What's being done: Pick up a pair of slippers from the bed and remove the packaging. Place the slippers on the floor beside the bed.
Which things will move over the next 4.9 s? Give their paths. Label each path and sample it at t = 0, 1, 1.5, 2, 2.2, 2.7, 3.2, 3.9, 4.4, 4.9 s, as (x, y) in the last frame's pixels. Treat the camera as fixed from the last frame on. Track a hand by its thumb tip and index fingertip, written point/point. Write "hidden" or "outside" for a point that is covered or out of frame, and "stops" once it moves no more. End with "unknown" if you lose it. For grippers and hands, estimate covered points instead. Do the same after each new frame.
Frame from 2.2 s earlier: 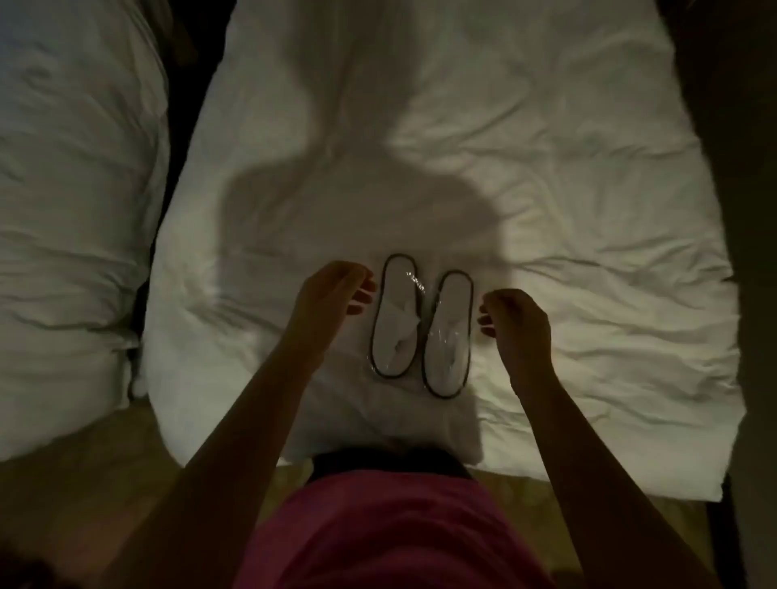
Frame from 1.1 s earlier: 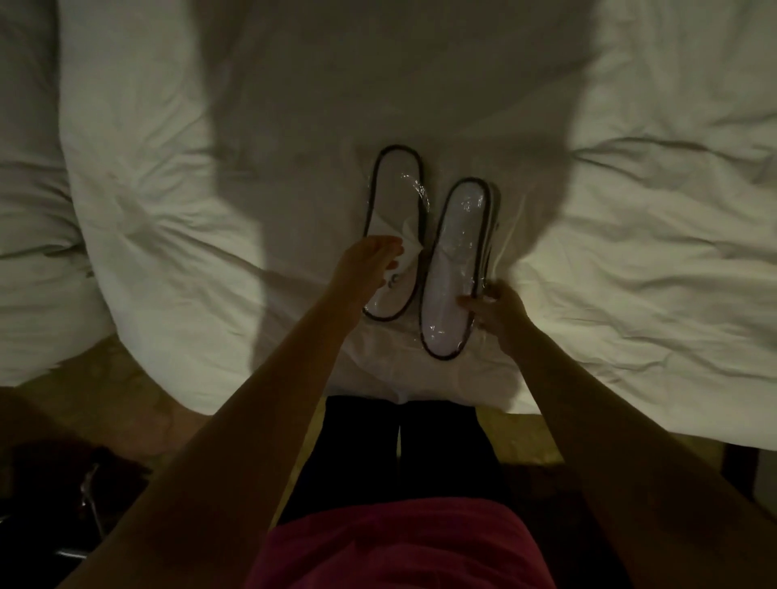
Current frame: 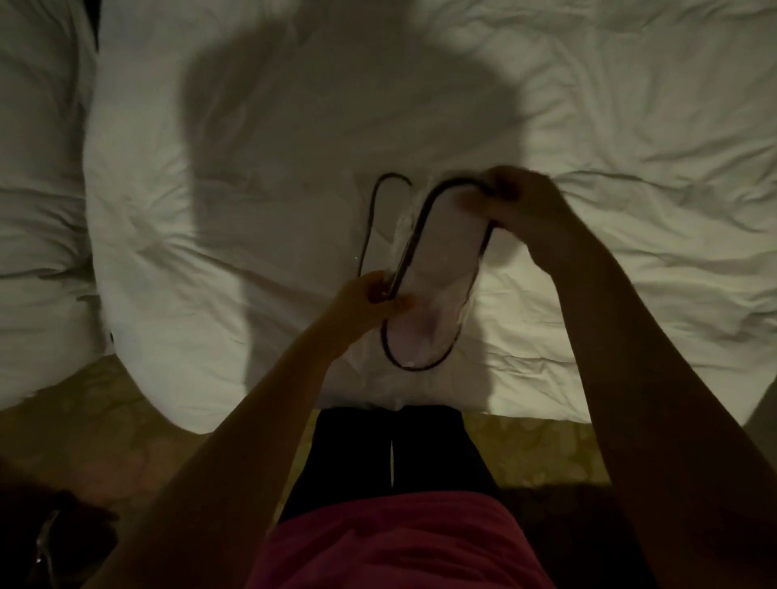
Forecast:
white slipper with dark trim: (437, 273) (518, 313) (512, 297) (447, 258) (449, 269) (456, 265) (428, 253) outside outside outside
white slipper with dark trim: hidden hidden hidden (513, 286) (507, 299) (517, 290) (541, 296) outside outside outside
clear plastic wrapper: (433, 277) (455, 262) (466, 252) stops
left hand: (415, 298)/(413, 288) (427, 253)/(418, 256) (480, 291)/(478, 276) (410, 250)/(407, 242) (414, 252)/(413, 241) (420, 251)/(425, 245) (393, 243)/(388, 231) (753, 414)/(770, 410) outside outside
right hand: (455, 199)/(467, 197) (549, 275)/(563, 274) (548, 253)/(561, 250) (525, 281)/(522, 266) (529, 263)/(529, 264) (521, 267)/(484, 265) (558, 292)/(568, 290) outside outside outside

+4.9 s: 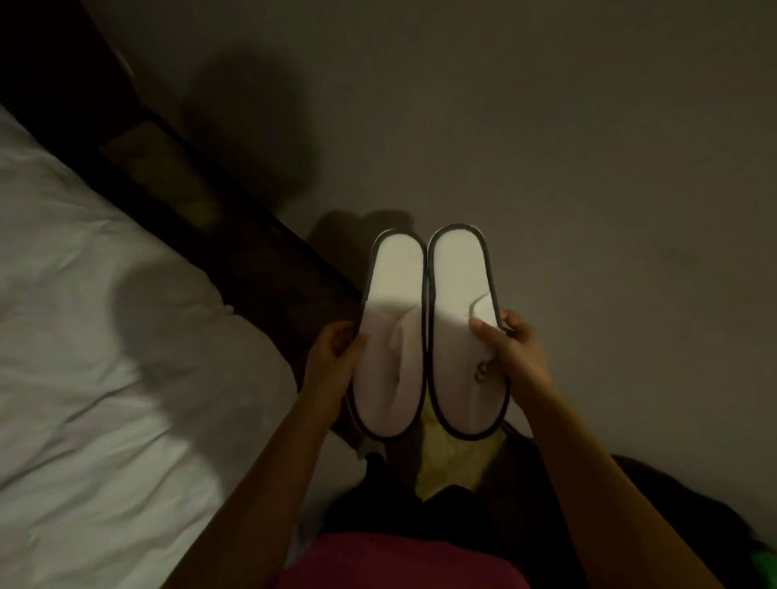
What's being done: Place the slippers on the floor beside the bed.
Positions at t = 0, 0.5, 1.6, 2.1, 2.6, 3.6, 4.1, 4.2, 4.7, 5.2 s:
white slipper with dark trim: (390, 335) (326, 322) hidden (340, 396) (343, 395) hidden hidden hidden hidden hidden
white slipper with dark trim: (465, 332) (377, 284) hidden (357, 375) (361, 375) hidden hidden hidden hidden hidden
left hand: (365, 336)/(356, 325) (310, 336)/(302, 334) unknown
right hand: (472, 322)/(477, 321) (374, 272)/(375, 268) unknown

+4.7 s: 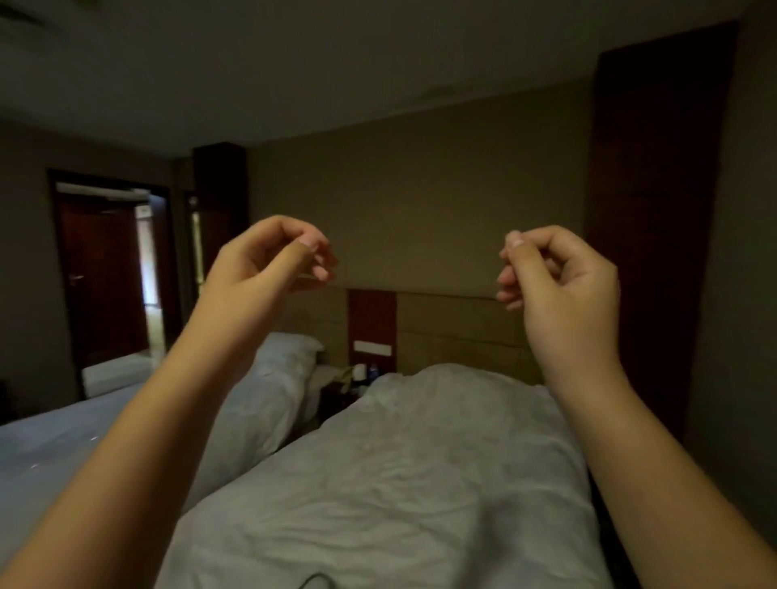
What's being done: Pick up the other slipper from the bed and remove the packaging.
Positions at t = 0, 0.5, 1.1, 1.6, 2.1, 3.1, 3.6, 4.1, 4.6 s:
white slipper with dark trim: (318, 582) (318, 582) (318, 582) (318, 582) outside (271, 573) (255, 568) (254, 566) (249, 576)
clear plastic wrapper: hidden outside outside outside outside (268, 561) (258, 557) (257, 554) (249, 556)
left hand: (317, 234)/(335, 240) (137, 271)/(153, 276) (256, 414)/(262, 412) (264, 581)/(270, 580) outside (243, 560)/(255, 548) (231, 556)/(247, 550) (228, 549)/(244, 547) (227, 558)/(241, 553)
right hand: (509, 237)/(498, 261) (272, 267)/(265, 280) (327, 423)/(325, 431) outside outside (318, 536)/(330, 521) (320, 540)/(323, 526) (349, 524)/(344, 527) (327, 533)/(323, 525)

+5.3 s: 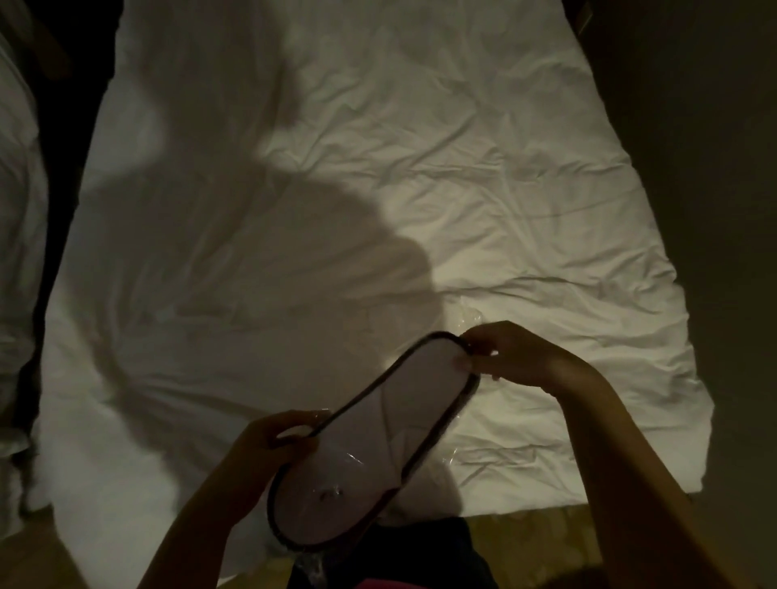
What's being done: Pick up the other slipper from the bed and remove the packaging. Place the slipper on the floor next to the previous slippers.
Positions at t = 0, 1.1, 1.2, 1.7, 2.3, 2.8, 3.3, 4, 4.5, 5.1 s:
white slipper with dark trim: (374, 441) (480, 326) (475, 336) (442, 351) (469, 335) (531, 372) (529, 444) outside outside outside
white slipper with dark trim: hidden hidden hidden hidden hidden (556, 357) outside outside outside outside
clear plastic wrapper: (369, 449) (339, 409) (352, 410) (328, 345) stops
left hand: (314, 441)/(323, 416) (298, 447)/(301, 449) (318, 428)/(315, 431) (414, 371)/(415, 353) (457, 360)/(431, 328) (567, 408)/(565, 381) (392, 585)/(441, 537) outside outside outside
right hand: (451, 361)/(449, 356) (520, 283)/(518, 281) (515, 289)/(514, 290) (492, 298)/(469, 296) (496, 328)/(511, 298) (564, 380)/(543, 334) (565, 439)/(568, 401) outside outside outside

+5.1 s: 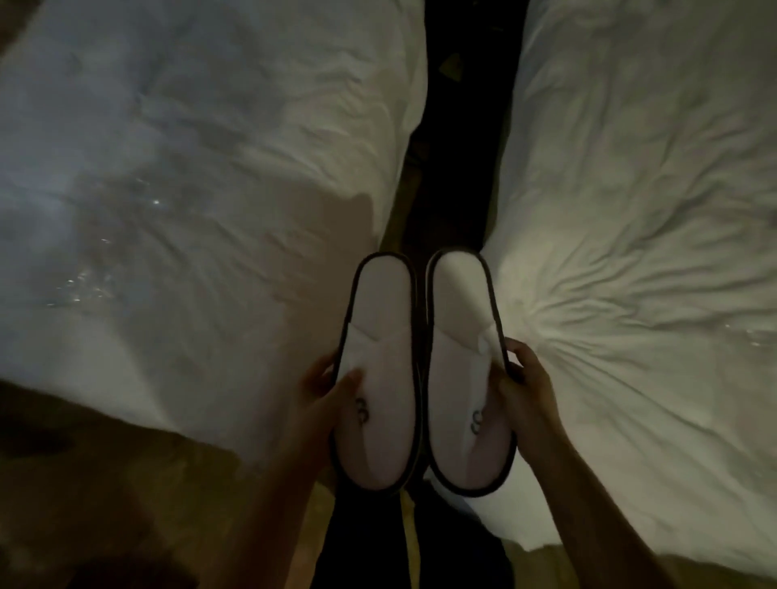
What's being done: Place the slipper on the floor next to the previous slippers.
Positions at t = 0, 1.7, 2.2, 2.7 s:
white slipper with dark trim: (469, 372) hidden hidden (427, 387)
white slipper with dark trim: (378, 372) (402, 386) stops
left hand: (360, 371)/(364, 355) (395, 391)/(385, 382) (399, 394)/(389, 386) (385, 371)/(384, 368)

